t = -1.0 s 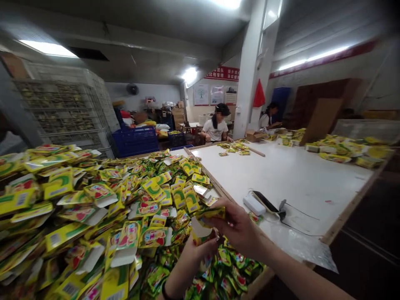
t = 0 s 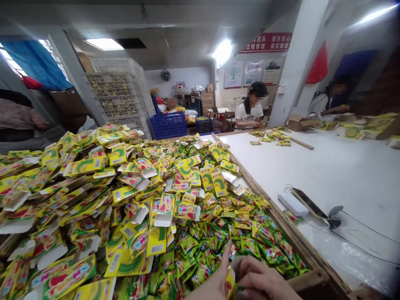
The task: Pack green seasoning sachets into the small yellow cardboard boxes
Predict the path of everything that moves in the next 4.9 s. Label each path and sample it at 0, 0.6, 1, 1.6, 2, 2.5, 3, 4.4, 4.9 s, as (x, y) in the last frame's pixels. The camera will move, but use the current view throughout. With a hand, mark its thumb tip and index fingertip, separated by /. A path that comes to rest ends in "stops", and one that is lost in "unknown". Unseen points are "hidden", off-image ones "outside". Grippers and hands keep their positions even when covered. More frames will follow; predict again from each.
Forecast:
small yellow cardboard box: (230, 281) (293, 165) stops
small yellow cardboard box: (187, 212) (187, 212) (187, 212) (187, 212) (187, 212) (188, 203) (201, 212) (228, 267) (278, 169)
bunch of green seasoning sachets: hidden hidden (214, 211) (216, 226) (223, 229) (240, 229) hidden hidden hidden
left hand: outside/(232, 239) (190, 243)/(193, 227) (195, 222)/(196, 210) (208, 228)/(208, 220) (215, 231)/(214, 224) (189, 227)/(196, 206) (206, 221)/(194, 206) outside/(226, 231) (202, 231)/(203, 225)

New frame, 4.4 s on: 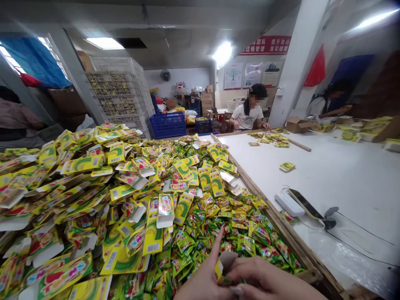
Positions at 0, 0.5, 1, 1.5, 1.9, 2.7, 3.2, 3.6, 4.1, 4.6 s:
small yellow cardboard box: (223, 267) (274, 170) stops
small yellow cardboard box: (165, 209) (165, 209) (165, 209) (165, 209) (165, 209) (181, 202) (206, 214) (210, 236) (220, 274) (218, 291)
bunch of green seasoning sachets: hidden hidden (243, 220) (218, 224) (225, 229) (241, 241) (235, 248) (223, 274) (227, 238) (227, 266)
left hand: outside/(222, 231) (199, 231)/(200, 225) (201, 221)/(201, 219) (210, 221)/(211, 214) (202, 229)/(203, 219) (184, 215)/(176, 198) (197, 222)/(199, 210) (217, 249)/(206, 230) (234, 294)/(237, 295) outside/(241, 297)
right hand: (235, 292)/(232, 299) (250, 211)/(249, 201) (247, 220)/(247, 221) (226, 221)/(229, 224) (227, 234)/(223, 232) (241, 243)/(234, 238) (235, 250)/(229, 237) (233, 286)/(219, 273) (230, 249)/(225, 243) (234, 279)/(221, 268)

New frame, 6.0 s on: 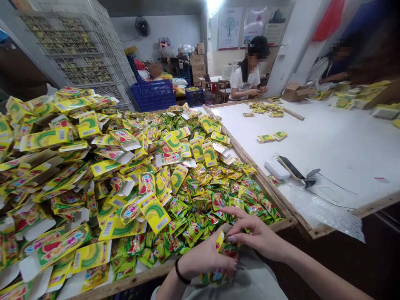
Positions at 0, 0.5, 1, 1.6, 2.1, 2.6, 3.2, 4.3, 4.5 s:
small yellow cardboard box: (225, 253) (246, 161) (269, 134) stops
small yellow cardboard box: (178, 178) (178, 178) (178, 178) (178, 178) (178, 178) (182, 167) (215, 202) (269, 142) (269, 142)
bunch of green seasoning sachets: hidden hidden (218, 201) (219, 192) (235, 194) (236, 196) (219, 188) hidden hidden
left hand: (241, 272)/(238, 236) (212, 201)/(206, 182) (209, 200)/(207, 200) (213, 194)/(212, 191) (185, 177)/(175, 169) (186, 178)/(183, 165) (230, 214)/(226, 207) (189, 186)/(183, 184) (192, 187)/(188, 187)
right hand: (234, 237)/(230, 241) (249, 173)/(250, 166) (229, 202)/(228, 201) (222, 196)/(226, 190) (234, 196)/(234, 195) (235, 197)/(235, 197) (228, 196)/(219, 196) (236, 176)/(235, 171) (236, 175)/(234, 176)

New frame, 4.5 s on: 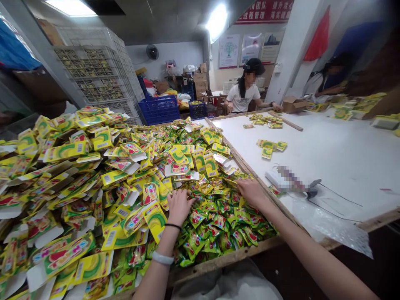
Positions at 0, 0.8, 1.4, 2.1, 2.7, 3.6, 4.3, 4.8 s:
small yellow cardboard box: (156, 221) (156, 221) (157, 211) (201, 230) (217, 241) (256, 160) stops
bunch of green seasoning sachets: (236, 181) (214, 205) (216, 211) (212, 213) (226, 230) hidden hidden hidden
left hand: (194, 197)/(190, 196) (208, 203)/(208, 202) (169, 213)/(153, 205) (220, 241)/(215, 226) (232, 273)/(232, 244) (204, 200)/(207, 191) (205, 190)/(208, 192) (211, 196)/(209, 188)
right hand: (236, 186)/(234, 187) (214, 201)/(214, 200) (216, 212)/(216, 210) (212, 218)/(207, 221) (232, 235)/(230, 233) (239, 184)/(240, 174) (234, 188)/(231, 191) (233, 189)/(232, 192)

